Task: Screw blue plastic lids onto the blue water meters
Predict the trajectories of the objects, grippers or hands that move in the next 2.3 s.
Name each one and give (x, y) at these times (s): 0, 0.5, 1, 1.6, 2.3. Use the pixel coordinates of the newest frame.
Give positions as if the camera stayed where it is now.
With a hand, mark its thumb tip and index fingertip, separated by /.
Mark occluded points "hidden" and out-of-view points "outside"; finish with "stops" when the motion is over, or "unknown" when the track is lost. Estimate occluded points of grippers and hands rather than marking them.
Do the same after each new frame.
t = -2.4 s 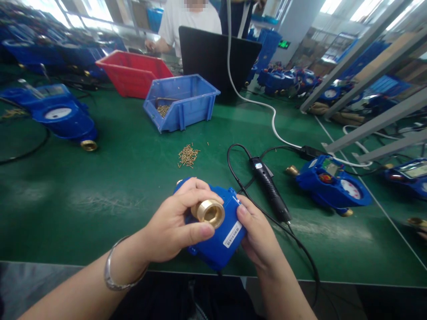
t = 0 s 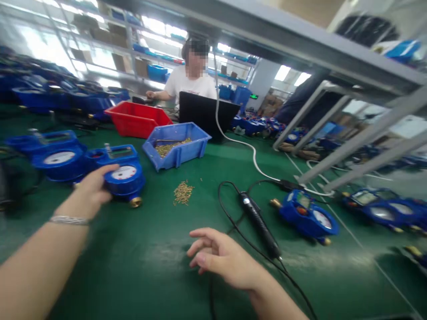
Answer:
blue water meter with LCD display: (307, 216) (307, 216) (304, 222) (222, 249) (190, 255)
right hand: (196, 260)/(190, 238) (331, 205)/(337, 202) (315, 221)/(311, 214) (238, 243)/(237, 222) (208, 227)/(215, 210)

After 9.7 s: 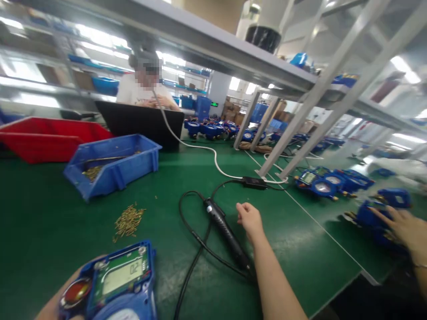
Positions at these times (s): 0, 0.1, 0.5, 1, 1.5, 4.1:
blue water meter with LCD display: hidden (113, 306) (106, 315) (104, 319) outside outside
blue water meter without lid: hidden hidden hidden hidden (248, 220) (301, 204)
right hand: (236, 203)/(237, 213) (235, 203)/(237, 213) (229, 203)/(235, 212) (228, 203)/(235, 212) (154, 293)/(151, 253) (292, 200)/(279, 183)

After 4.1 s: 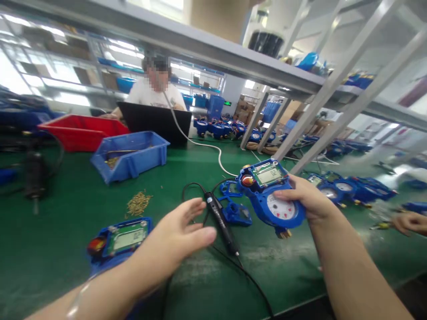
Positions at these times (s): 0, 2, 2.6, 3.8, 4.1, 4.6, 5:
blue water meter with LCD display: (120, 256) (120, 256) (120, 256) (136, 268) (132, 269) stops
blue water meter without lid: (272, 194) outside outside hidden hidden hidden hidden
blue plastic lid with window: (238, 214) (183, 241) (152, 270) (99, 230) (94, 234) (102, 235) (100, 235)
right hand: (275, 195)/(270, 180) (213, 223)/(187, 216) (185, 239)/(155, 237) (117, 248)/(119, 214) (118, 250)/(112, 220) (125, 249)/(115, 221) (124, 249)/(117, 223)

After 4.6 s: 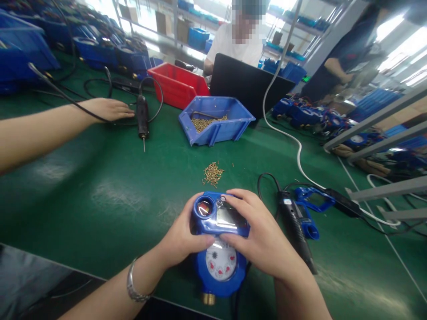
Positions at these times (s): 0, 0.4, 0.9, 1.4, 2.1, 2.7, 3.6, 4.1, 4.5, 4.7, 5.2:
blue water meter with LCD display: (220, 245) (219, 244) (221, 242) (219, 242) (218, 237) (223, 243) (201, 226) (194, 220) stops
blue plastic lid with window: (221, 214) (219, 214) (221, 213) (221, 213) (215, 279) (214, 288) (201, 267) (196, 258) stops
left hand: (216, 238)/(207, 198) (214, 220)/(207, 197) (219, 217)/(209, 198) (219, 218)/(215, 200) (192, 236)/(202, 212) (218, 247)/(220, 240) (196, 228)/(202, 228) (184, 215)/(190, 219) (182, 215)/(190, 216) stops
right hand: (227, 232)/(222, 199) (225, 231)/(222, 201) (236, 192)/(220, 200) (238, 195)/(226, 203) (239, 273)/(246, 249) (255, 284)/(242, 265) (191, 239)/(193, 237) (233, 161)/(234, 165) (223, 177)/(223, 179) (214, 212)/(216, 213) (219, 194)/(221, 191)

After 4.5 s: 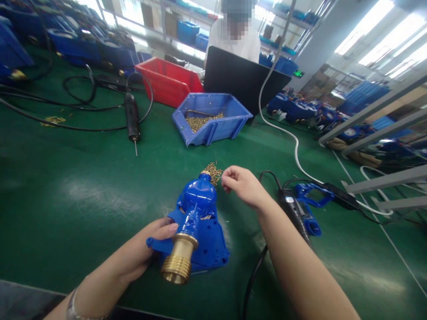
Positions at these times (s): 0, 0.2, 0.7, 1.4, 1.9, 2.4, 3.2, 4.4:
blue water meter with LCD display: (194, 228) (194, 227) (194, 226) (193, 225) (193, 227) (195, 226) (205, 226) (220, 226)
left hand: (182, 224)/(191, 225) (182, 224)/(193, 221) (181, 224)/(192, 222) (182, 226)/(192, 224) (181, 231)/(189, 226) (183, 231)/(191, 225) (200, 229)/(204, 226) (219, 229)/(221, 231)
right hand: (223, 179)/(223, 181) (216, 219)/(218, 219) (219, 197)/(221, 194) (226, 262)/(231, 266) (217, 240)/(224, 232) (210, 186)/(212, 187) (241, 197)/(240, 195) (249, 278)/(235, 269)

